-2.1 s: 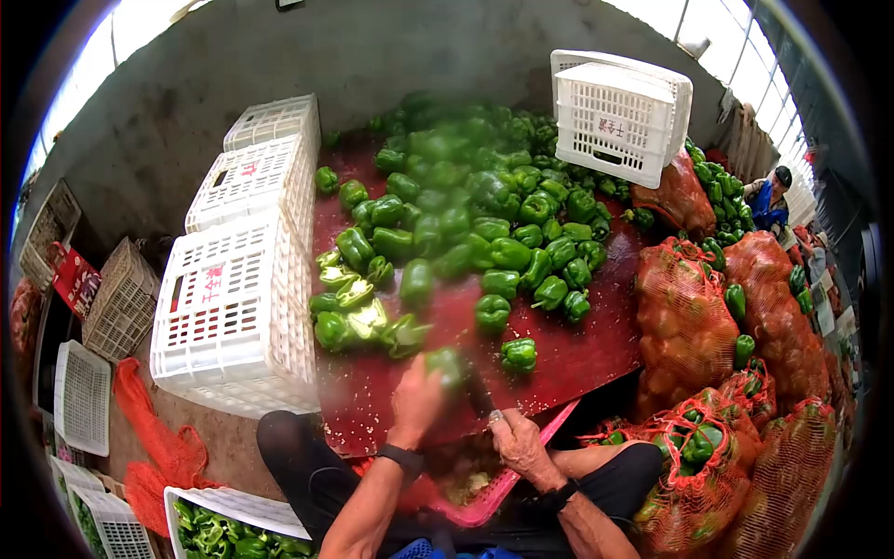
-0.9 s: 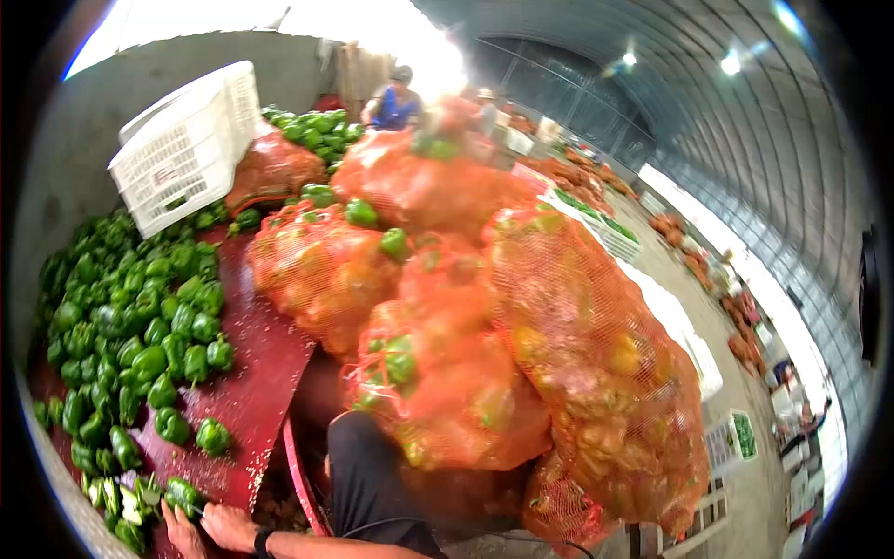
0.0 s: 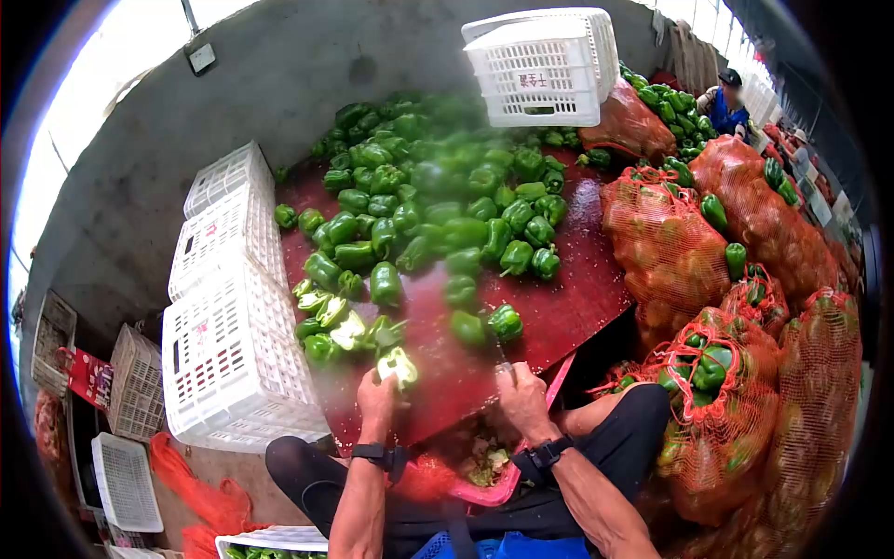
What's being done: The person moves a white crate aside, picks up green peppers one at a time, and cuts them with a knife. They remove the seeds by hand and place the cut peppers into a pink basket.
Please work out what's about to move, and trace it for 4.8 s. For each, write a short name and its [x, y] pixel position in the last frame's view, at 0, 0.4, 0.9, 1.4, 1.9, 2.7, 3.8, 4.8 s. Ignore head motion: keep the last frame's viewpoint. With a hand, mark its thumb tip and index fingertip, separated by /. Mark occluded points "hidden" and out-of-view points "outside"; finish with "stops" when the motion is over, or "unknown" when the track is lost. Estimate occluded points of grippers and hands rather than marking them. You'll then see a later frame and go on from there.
cleaver: [500, 356] [534, 331] [467, 361] [504, 309] [485, 346] [460, 341] [479, 326] [460, 324]
green pepper: [397, 369] [411, 371] [415, 365] [368, 372] stops
green pepper: [504, 324] [504, 324] [438, 335] [419, 323] [404, 328] [404, 328] [406, 325] [439, 320]
green pepper: [461, 292] [461, 292] [461, 292] [461, 292] [450, 326] [434, 335] [468, 308] [473, 300]
left hand: [394, 373]/[386, 366] [399, 377]/[381, 356] [396, 379]/[381, 358] [419, 320]/[411, 302] [449, 326]/[440, 315] [436, 341]/[428, 326] [405, 332]/[404, 310] [440, 328]/[431, 317]
right hand: [501, 376]/[504, 376] [532, 351]/[541, 361] [468, 393]/[471, 393] [514, 335]/[519, 344] [499, 370]/[498, 371] [485, 366]/[485, 367] [487, 345]/[499, 350] [471, 335]/[479, 338]

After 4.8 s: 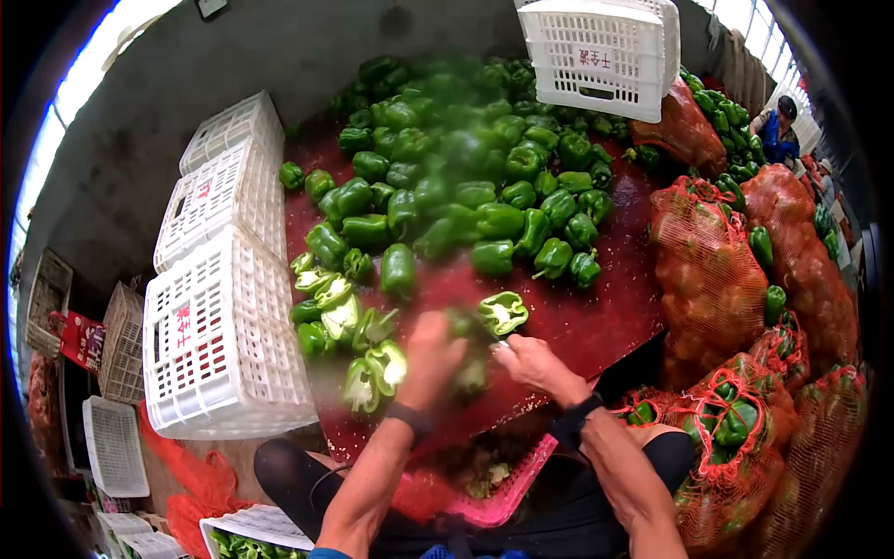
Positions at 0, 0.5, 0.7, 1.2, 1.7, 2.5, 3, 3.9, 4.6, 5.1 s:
cleaver: [485, 337] [509, 341] [537, 322] [496, 333] [502, 323] [478, 332] [389, 420] [442, 411] [415, 405] [394, 369]
green pepper: [460, 328] [466, 323] [461, 321] [429, 350] stops
green pepper: [503, 313] [503, 313] [501, 311] [451, 316] stops
green pepper: [398, 270] [398, 270] [398, 270] [394, 258] [397, 252] [391, 256] [268, 290] [398, 377] [394, 366] [380, 343]
left hand: [460, 338]/[451, 324] [465, 343]/[457, 317] [508, 363]/[506, 327] [403, 275]/[393, 254] [400, 257]/[384, 227] [417, 258]/[390, 224] [266, 315]/[244, 271] [398, 393]/[372, 379] [391, 387]/[376, 381] [366, 348]/[357, 337]
right hand: [496, 353]/[504, 355] [524, 354]/[532, 356] [544, 353]/[555, 357] [519, 362]/[524, 367] [525, 365]/[523, 363] [505, 370]/[508, 374] [431, 421]/[441, 421] [465, 442]/[469, 444] [422, 426]/[435, 426] [395, 387]/[415, 392]

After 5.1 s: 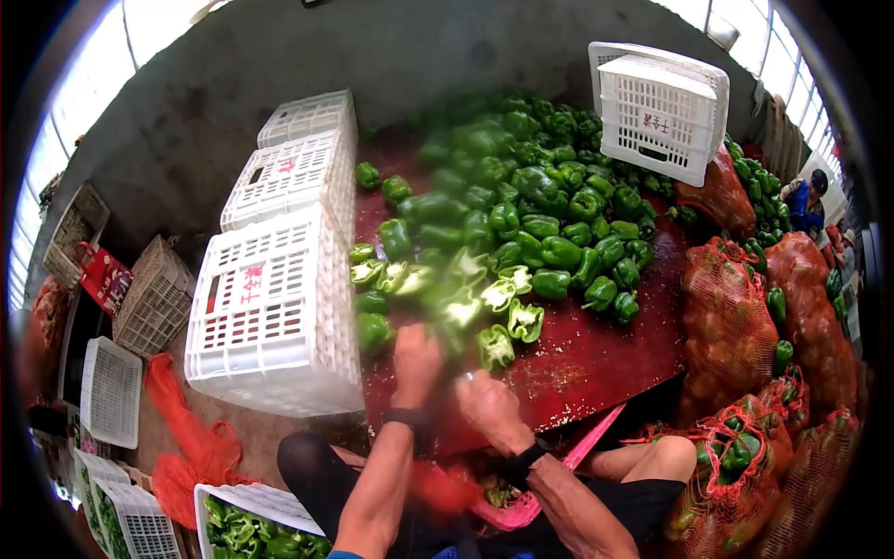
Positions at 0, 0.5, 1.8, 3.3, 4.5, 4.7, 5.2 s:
cleaver: [462, 362] [461, 384] [606, 331] [503, 399] [497, 397] [507, 406] [469, 388]
green pepper: [447, 340] [439, 345] [424, 340] [424, 340] [424, 340] [424, 340] hidden
green pepper: [550, 284] [550, 284] [556, 282] [464, 385] [456, 390] [465, 387] [432, 361]
left hand: [438, 340]/[432, 329] [413, 344]/[407, 340] [558, 287]/[563, 264] [460, 391]/[447, 367] [444, 395]/[420, 374] [457, 397]/[429, 372] [439, 381]/[414, 345]
right hand: [462, 378]/[476, 387] [464, 404]/[476, 410] [616, 371]/[611, 386] [519, 436]/[518, 428] [504, 435]/[504, 422] [520, 441]/[518, 434] [483, 423]/[489, 425]

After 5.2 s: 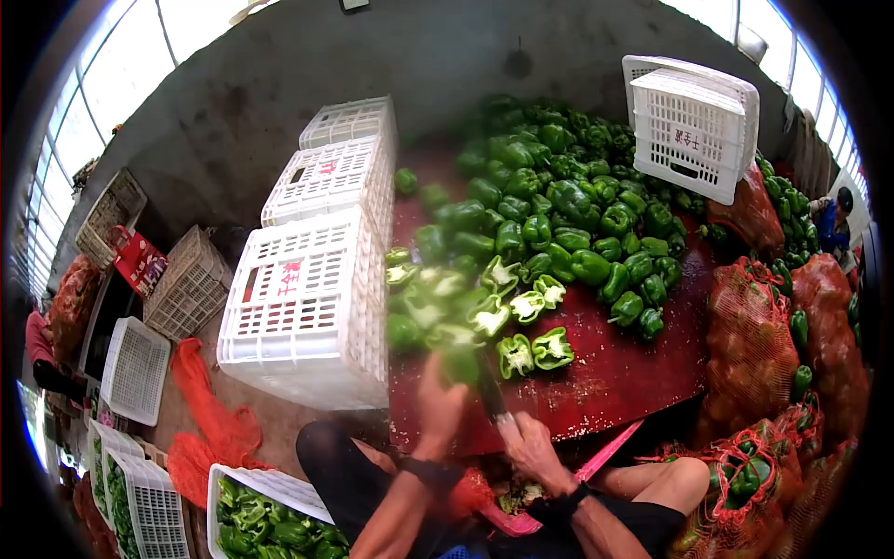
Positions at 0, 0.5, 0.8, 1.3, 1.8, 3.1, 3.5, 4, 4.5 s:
cleaver: [490, 391] [579, 332] [651, 306] [664, 302] [534, 385] [487, 415] [595, 323] [620, 322] [633, 316]
green pepper: [590, 266] [590, 266] [595, 267] [592, 276] [472, 397] [482, 393] [498, 392] [498, 392] hidden
green pepper: hidden hidden hidden hidden hidden hidden hidden [539, 267] [539, 315]
left hand: [462, 382]/[442, 347] [476, 294]/[467, 263] [593, 269]/[602, 253] [599, 282]/[604, 257] [472, 395]/[454, 381] [448, 391]/[440, 386] [506, 300]/[503, 285] [561, 277]/[542, 260] [534, 329]/[536, 293]
right hand: [501, 426]/[507, 429] [584, 360]/[586, 365] [657, 346]/[650, 359] [673, 344]/[662, 362] [544, 416]/[544, 415] [497, 435]/[498, 433] [604, 371]/[599, 379] [634, 360]/[625, 376] [641, 358]/[631, 374]

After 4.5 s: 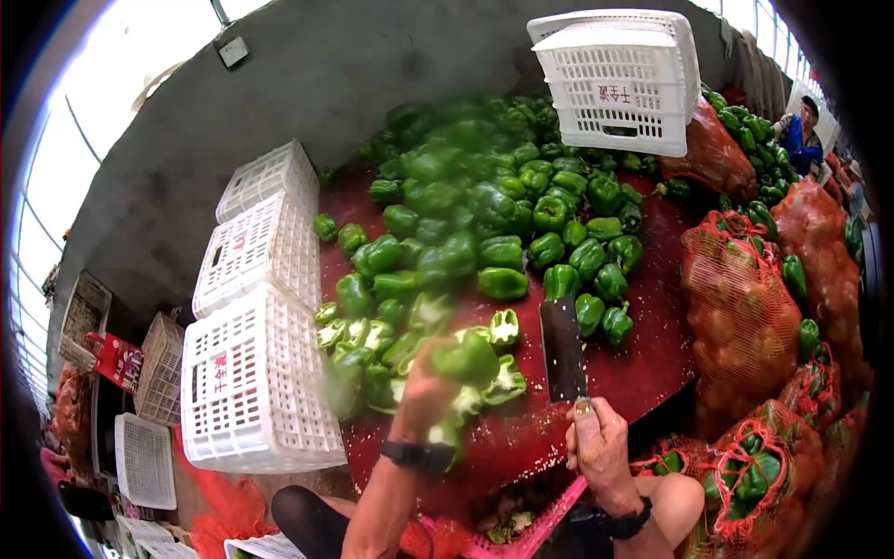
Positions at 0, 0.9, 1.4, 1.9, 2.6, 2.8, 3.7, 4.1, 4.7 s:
cleaver: [564, 352] [543, 410] [576, 398] [663, 340] [653, 336] [641, 346] [551, 412] [538, 399] [523, 415]
green pepper: [465, 359] [413, 453] stops
green pepper: [588, 314] [588, 314] [588, 314] [588, 314] [580, 322] [541, 346] [523, 386] [518, 383] [520, 414]
left hand: [453, 385]/[451, 340] [491, 484]/[492, 465] [509, 513]/[521, 495] [530, 375]/[532, 354] [594, 344]/[598, 322] [564, 360]/[557, 333] [524, 387]/[525, 371] [519, 386]/[518, 373] [510, 389]/[507, 377]
right hand: [580, 406]/[574, 421] [557, 454]/[556, 464] [586, 437]/[579, 452] [673, 402]/[651, 415] [670, 389]/[649, 409] [654, 398]/[638, 415] [555, 454]/[557, 455] [535, 439]/[536, 437] [515, 447]/[524, 454]

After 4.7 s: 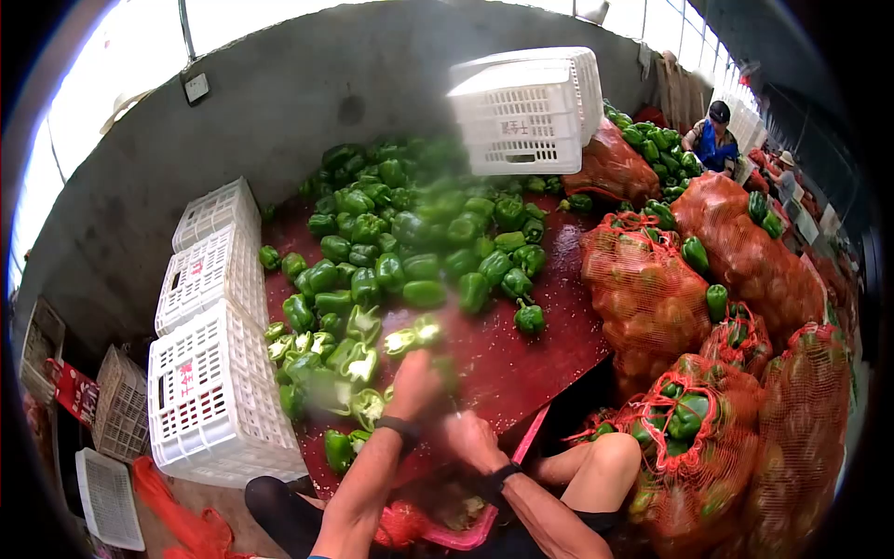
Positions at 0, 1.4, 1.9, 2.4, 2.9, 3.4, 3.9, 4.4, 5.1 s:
cleaver: [451, 395] [478, 393] [476, 392] [474, 376] [483, 359] [509, 374] [526, 341] [488, 361] [466, 367]
green pepper: [440, 372] [482, 352] [493, 344] [496, 337] [462, 356] [462, 356] [462, 356] hidden hidden
green pepper: [529, 319] [529, 319] [529, 319] [529, 319] [529, 319] [529, 319] [500, 331] [446, 361] [443, 364]
left hand: [435, 368]/[431, 359] [463, 382]/[455, 366] [463, 373]/[453, 361] [462, 365]/[452, 358] [365, 351]/[356, 340] [426, 385]/[421, 375] [473, 398]/[472, 379] [448, 364]/[447, 347] [447, 368]/[443, 352]
right hand: [448, 423]/[459, 431] [482, 417]/[486, 418] [477, 408]/[489, 412] [475, 387]/[485, 398] [487, 383]/[502, 381] [527, 393]/[544, 401] [529, 361]/[544, 368] [500, 383]/[515, 391] [490, 403]/[482, 395]

